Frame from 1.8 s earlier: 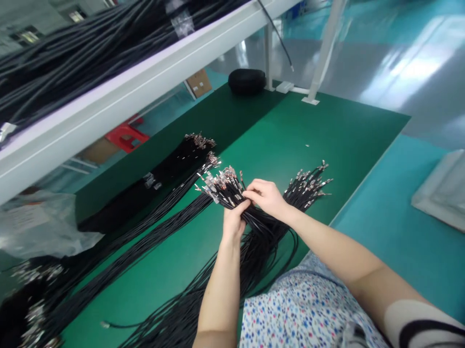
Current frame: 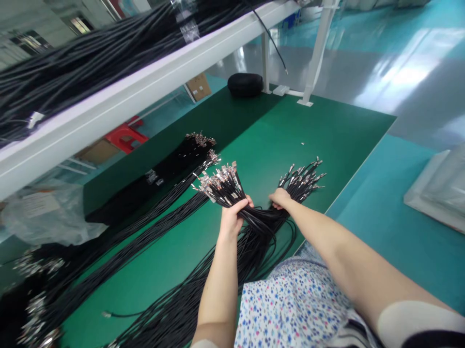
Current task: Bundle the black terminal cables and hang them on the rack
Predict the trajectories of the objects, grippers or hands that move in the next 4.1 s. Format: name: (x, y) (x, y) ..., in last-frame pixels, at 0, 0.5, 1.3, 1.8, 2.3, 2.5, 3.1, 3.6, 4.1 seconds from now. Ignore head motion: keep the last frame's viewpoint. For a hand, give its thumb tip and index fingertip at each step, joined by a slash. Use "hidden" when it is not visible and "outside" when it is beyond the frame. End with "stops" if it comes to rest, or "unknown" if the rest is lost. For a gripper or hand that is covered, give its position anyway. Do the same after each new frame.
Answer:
bundle of black terminal cables: (258, 230) (255, 225) (245, 221) (247, 213) (249, 213) (250, 216) (245, 226) (236, 234) (247, 225)
single black terminal cable: hidden (261, 202) (253, 197) (250, 191) hidden hidden hidden hidden hidden
single black terminal cable: hidden hidden hidden hidden hidden hidden (264, 205) (248, 201) (243, 187)
left hand: (248, 201)/(247, 198) (247, 195)/(248, 188) (238, 193)/(238, 190) (245, 196)/(240, 185) (238, 190)/(238, 189) (240, 192)/(239, 188) (239, 196)/(239, 194) (224, 200)/(226, 196) (240, 193)/(238, 184)
right hand: (270, 198)/(271, 200) (256, 202)/(258, 207) (252, 179)/(252, 185) (245, 179)/(248, 192) (274, 187)/(279, 193) (271, 194)/(275, 196) (261, 202)/(265, 205) (242, 201)/(248, 212) (237, 185)/(241, 187)

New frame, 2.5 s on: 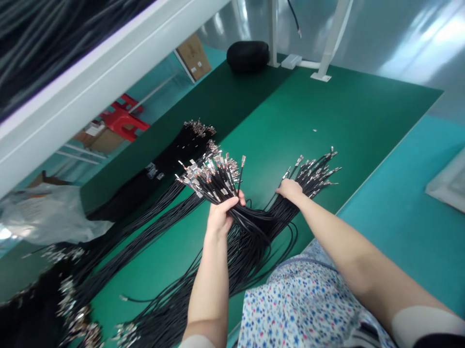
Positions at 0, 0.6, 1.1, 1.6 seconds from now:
bundle of black terminal cables: (251, 227) (244, 240) (234, 249) (247, 236)
single black terminal cable: hidden (268, 203) (249, 207) (242, 193)
left hand: (238, 198)/(238, 193) (237, 205)/(237, 202) (220, 211)/(223, 205) (239, 201)/(237, 189)
right hand: (277, 191)/(281, 192) (266, 199)/(270, 203) (242, 208)/(250, 219) (235, 192)/(240, 192)

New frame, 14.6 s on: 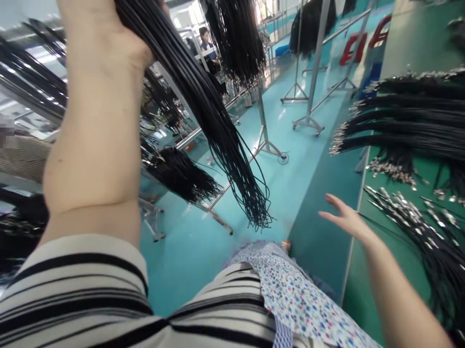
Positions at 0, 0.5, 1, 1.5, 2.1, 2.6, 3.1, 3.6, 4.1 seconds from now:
bundle of black terminal cables: hidden (220, 68) (238, 88) (207, 149) (203, 158) (219, 131) (218, 111) (265, 140) (356, 142)
right hand: (322, 213)/(327, 195) (303, 173)/(303, 172) (275, 180)/(278, 163) (202, 160)/(206, 157) (224, 188)/(224, 180) (262, 156)/(261, 154) (236, 125)/(238, 105) (262, 103)/(268, 106) outside

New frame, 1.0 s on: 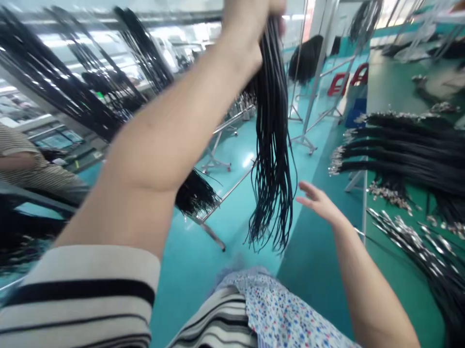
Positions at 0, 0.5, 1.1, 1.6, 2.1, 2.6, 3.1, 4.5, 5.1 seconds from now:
bundle of black terminal cables: (272, 106) (229, 161) (225, 170) (240, 143) (247, 124) (315, 162) (377, 168) outside outside
left hand: (282, 30)/(284, 23) (245, 112)/(240, 114) (230, 130)/(227, 136) (244, 97)/(237, 98) (262, 81)/(254, 80) unknown
right hand: (295, 198)/(297, 180) (222, 171)/(225, 168) (237, 201)/(236, 192) (275, 171)/(273, 169) (263, 140)/(265, 121) (319, 127)/(321, 130) outside outside outside

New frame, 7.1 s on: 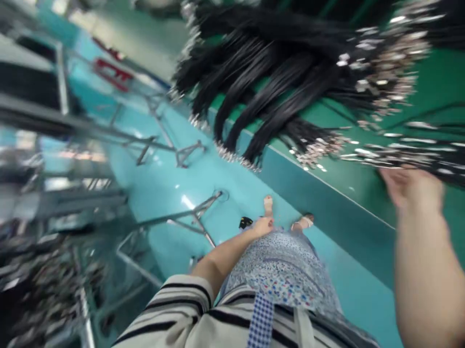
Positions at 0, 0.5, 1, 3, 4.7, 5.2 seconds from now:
single black terminal cable: (223, 195) (223, 195) (223, 195) outside outside outside
left hand: (273, 227)/(275, 226) (233, 253)/(234, 256) (216, 210)/(217, 210) (270, 271)/(280, 256) outside (444, 192)/(460, 161)

